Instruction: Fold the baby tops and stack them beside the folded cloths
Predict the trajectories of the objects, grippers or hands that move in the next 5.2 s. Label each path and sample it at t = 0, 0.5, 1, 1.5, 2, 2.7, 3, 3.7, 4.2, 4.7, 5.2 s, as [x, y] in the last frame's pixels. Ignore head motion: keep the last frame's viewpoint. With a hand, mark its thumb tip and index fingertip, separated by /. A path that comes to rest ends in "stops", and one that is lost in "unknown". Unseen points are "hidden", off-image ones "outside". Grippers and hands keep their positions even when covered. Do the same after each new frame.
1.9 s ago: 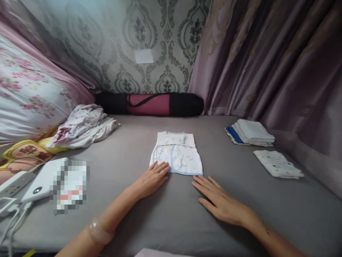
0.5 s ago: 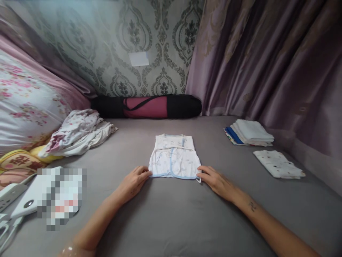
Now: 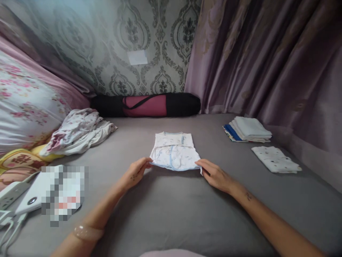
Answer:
white baby top with blue trim: [175, 152] [175, 154] [175, 162] [175, 154] stops
left hand: [147, 165]/[152, 163] [148, 172]/[156, 171] [148, 177]/[152, 176] [151, 152]/[152, 149] [155, 145]/[154, 143] [154, 144]/[155, 141] [159, 145]/[159, 142] [171, 154]/[168, 146] [165, 153]/[160, 145] [157, 152]/[156, 145] [158, 153]/[158, 147]
right hand: [203, 170]/[194, 165] [207, 172]/[197, 170] [212, 179]/[203, 180] [200, 151]/[196, 146] [193, 144]/[194, 141] [195, 143]/[192, 140] [191, 144]/[187, 141] [177, 154]/[175, 146] [185, 151]/[187, 142] [189, 146]/[187, 139] [184, 151]/[184, 144]

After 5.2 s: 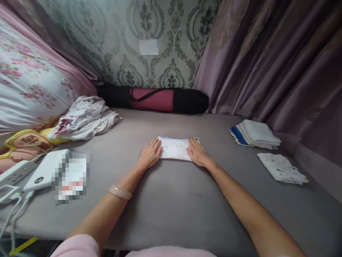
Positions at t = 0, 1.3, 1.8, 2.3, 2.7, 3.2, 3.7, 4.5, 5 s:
left hand: [161, 148]/[162, 142] [157, 145]/[159, 140] [154, 142]/[156, 138] [155, 143]/[158, 139] [161, 149]/[161, 142] stops
right hand: [188, 149]/[188, 141] [165, 148]/[167, 140] [156, 146]/[158, 137] [158, 147]/[159, 138] [185, 150]/[185, 142] [185, 151]/[184, 143] unknown

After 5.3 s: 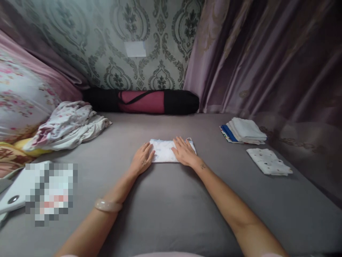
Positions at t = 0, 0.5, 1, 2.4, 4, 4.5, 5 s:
white baby top with blue trim: [170, 151] [170, 151] [170, 151] [172, 150] [157, 149] stops
left hand: [154, 152]/[153, 146] [151, 150]/[152, 145] [150, 149]/[152, 145] [172, 149]/[172, 144] [147, 148]/[149, 150] [148, 145]/[148, 154] [150, 151]/[149, 151]
right hand: [173, 149]/[174, 140] [163, 150]/[163, 142] [159, 149]/[157, 141] [184, 146]/[184, 147] [152, 149]/[152, 147] [151, 149]/[152, 142] [162, 137]/[157, 133]

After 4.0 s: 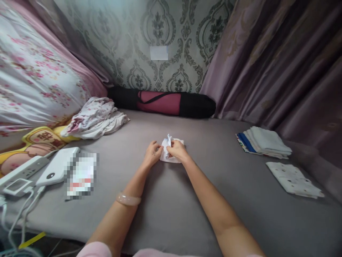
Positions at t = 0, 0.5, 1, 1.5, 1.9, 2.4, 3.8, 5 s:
white baby top with blue trim: [172, 149] [171, 149] [171, 150] [171, 150] [171, 150] [171, 150] [173, 150] [172, 133]
left hand: [162, 147]/[163, 149] [163, 144]/[162, 153] [164, 150]/[163, 150] [155, 144]/[156, 143] [153, 144]/[157, 143] [151, 145]/[155, 143] [167, 149]/[160, 151] [168, 137]/[167, 133]
right hand: [167, 148]/[166, 147] [166, 149]/[166, 142] [178, 138]/[173, 133] [169, 146]/[170, 140] [159, 146]/[163, 138] [156, 151]/[158, 142] [184, 144]/[181, 142] [202, 139]/[194, 140]

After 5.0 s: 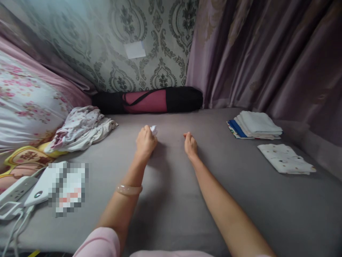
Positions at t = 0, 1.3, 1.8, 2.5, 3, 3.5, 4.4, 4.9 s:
white baby top with blue trim: [152, 133] [157, 147] [157, 147] [157, 147] [157, 147] [158, 148] [159, 148] [168, 153]
left hand: [153, 136]/[152, 132] [179, 144]/[173, 138] [156, 137]/[153, 130] [168, 146]/[164, 139] [175, 150]/[175, 143] [151, 142]/[147, 141] [158, 142]/[156, 138] [161, 143]/[160, 142]
right hand: [190, 132]/[182, 135] [187, 132]/[180, 136] [186, 132]/[180, 136] [185, 133]/[179, 137] [182, 135]/[177, 138] [171, 145]/[170, 139] [168, 141]/[168, 137] [169, 146]/[171, 142]

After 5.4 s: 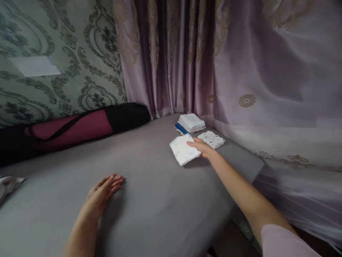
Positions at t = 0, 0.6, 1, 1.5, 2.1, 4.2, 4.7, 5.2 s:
white baby top with blue trim: [184, 149] [216, 132] [212, 135] [211, 137] [211, 137] hidden hidden hidden
left hand: [116, 178]/[117, 175] [116, 179]/[117, 177] [116, 179]/[118, 176] [117, 179]/[117, 176] [118, 178]/[118, 176] [68, 193]/[73, 193] outside outside
right hand: [186, 144]/[185, 140] [218, 128]/[216, 127] [211, 131]/[209, 128] unknown

